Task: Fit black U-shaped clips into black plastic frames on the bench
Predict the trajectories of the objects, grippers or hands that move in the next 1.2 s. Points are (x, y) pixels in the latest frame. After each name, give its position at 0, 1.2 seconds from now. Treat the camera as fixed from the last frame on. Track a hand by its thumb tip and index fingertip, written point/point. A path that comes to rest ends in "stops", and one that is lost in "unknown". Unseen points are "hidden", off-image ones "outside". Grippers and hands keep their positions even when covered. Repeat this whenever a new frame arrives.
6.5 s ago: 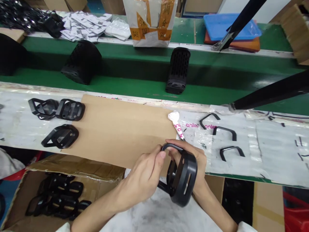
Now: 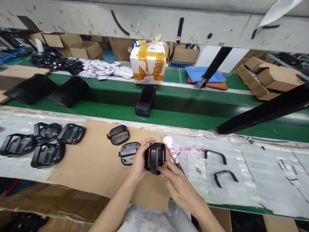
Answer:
black plastic frame: (156, 158) (171, 166)
left hand: (151, 143)/(154, 140) (163, 161)/(162, 160)
right hand: (165, 175)/(153, 172) (164, 171)/(170, 148)

